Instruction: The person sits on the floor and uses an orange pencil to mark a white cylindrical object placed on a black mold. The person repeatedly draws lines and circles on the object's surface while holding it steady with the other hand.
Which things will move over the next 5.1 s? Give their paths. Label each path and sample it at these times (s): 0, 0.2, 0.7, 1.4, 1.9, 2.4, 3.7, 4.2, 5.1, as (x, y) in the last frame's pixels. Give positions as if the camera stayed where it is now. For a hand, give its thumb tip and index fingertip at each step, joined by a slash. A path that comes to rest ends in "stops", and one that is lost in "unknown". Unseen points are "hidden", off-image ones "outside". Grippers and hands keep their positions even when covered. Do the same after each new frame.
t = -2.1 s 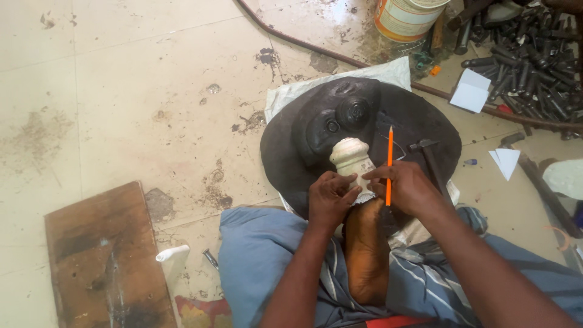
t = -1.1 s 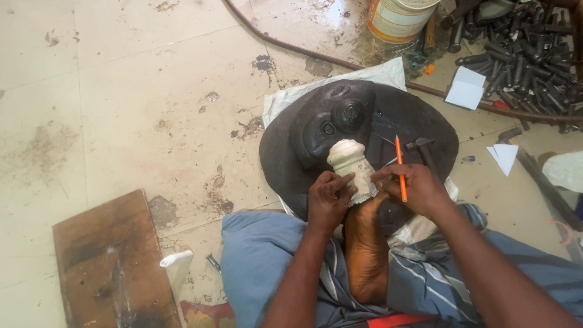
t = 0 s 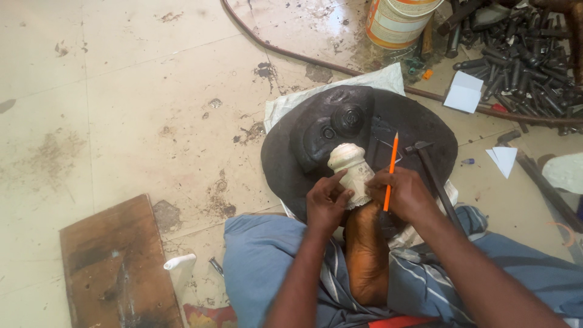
orange pencil: (391, 172) (391, 172) (389, 174) (389, 176) (387, 175) (390, 172) (412, 186) (399, 170) (396, 167)
left hand: (352, 192)/(348, 172) (353, 193)/(351, 175) (356, 205)/(359, 189) (354, 214)/(359, 192) (353, 215)/(358, 192) (353, 215)/(354, 191) (361, 211)/(357, 191) (363, 209)/(357, 188) (366, 209)/(360, 185)
right hand: (370, 193)/(369, 183) (371, 193)/(371, 185) (370, 192)/(370, 184) (368, 190)/(367, 182) (366, 189)/(365, 179) (372, 182)/(368, 173) (403, 182)/(393, 175) (370, 172)/(362, 165) (364, 174)/(361, 167)

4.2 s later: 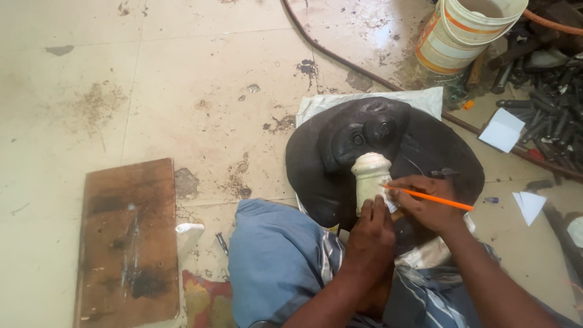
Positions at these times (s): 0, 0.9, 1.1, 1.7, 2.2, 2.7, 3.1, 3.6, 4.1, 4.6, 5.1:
orange pencil: (428, 197) (425, 193) (432, 194) (436, 199) (437, 203) (437, 199) (426, 181) (426, 175) (436, 178) (443, 192) (430, 181)
right hand: (397, 192)/(391, 183) (391, 193)/(389, 186) (393, 193)/(391, 187) (401, 197)/(400, 190) (401, 206)/(401, 199) (402, 205)/(400, 200) (400, 195)/(401, 190) (396, 186)/(396, 182) (401, 190)/(402, 187) (404, 198)/(405, 196) (400, 190)/(400, 187)

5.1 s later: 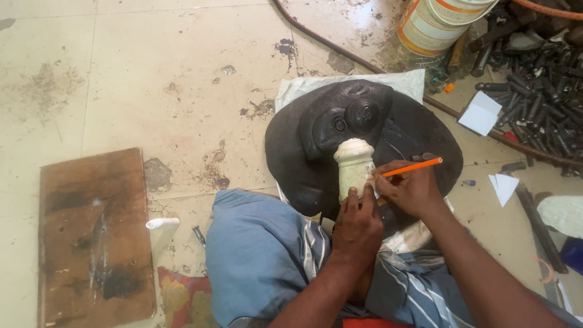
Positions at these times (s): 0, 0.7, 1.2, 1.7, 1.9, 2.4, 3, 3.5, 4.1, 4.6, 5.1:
orange pencil: (407, 169) (410, 167) (419, 149) (391, 164) (387, 153) (366, 148) (364, 152) (370, 152) (376, 148) (381, 150) (398, 133)
small white paper template: (374, 189) (378, 188) (379, 178) hidden hidden hidden hidden hidden hidden (372, 172) (375, 171)
left hand: (372, 212)/(369, 192) (379, 211)/(371, 190) (388, 214)/(382, 194) (396, 210)/(388, 188) (400, 210)/(392, 190) (405, 206)/(395, 191) (411, 207)/(400, 192) (411, 204)/(399, 189) (407, 204)/(396, 189) stops
right hand: (378, 177)/(377, 174) (376, 174)/(374, 170) (381, 162)/(377, 155) (363, 166)/(358, 159) (360, 166)/(350, 155) (359, 176)/(360, 168) (361, 178)/(361, 169) (364, 179)/(363, 169) (366, 176)/(366, 165) (370, 179)/(370, 166) (379, 162)/(379, 149)

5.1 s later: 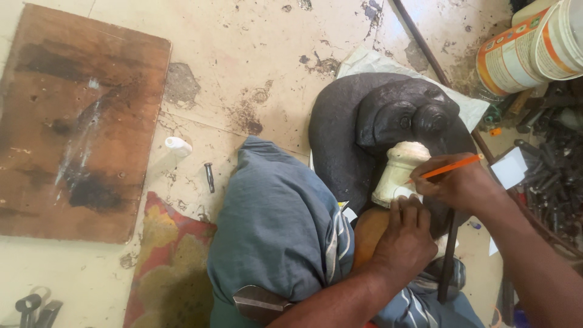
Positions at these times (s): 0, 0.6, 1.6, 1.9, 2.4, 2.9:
orange pencil: (445, 169) (456, 170) (437, 181) (450, 179) (522, 230) (425, 304)
small white paper template: (403, 193) (403, 192) (395, 195) (396, 194) (396, 195) (391, 211)
left hand: (420, 239)/(415, 224) (417, 239)/(412, 221) (411, 240)/(409, 223) (412, 242)/(408, 225) (400, 237)/(402, 210) (376, 204)/(365, 194)
right hand: (412, 187)/(416, 174) (421, 185)/(421, 173) (408, 192)/(407, 182) (415, 186)/(415, 180) (473, 209)/(465, 211) (403, 286)/(400, 281)

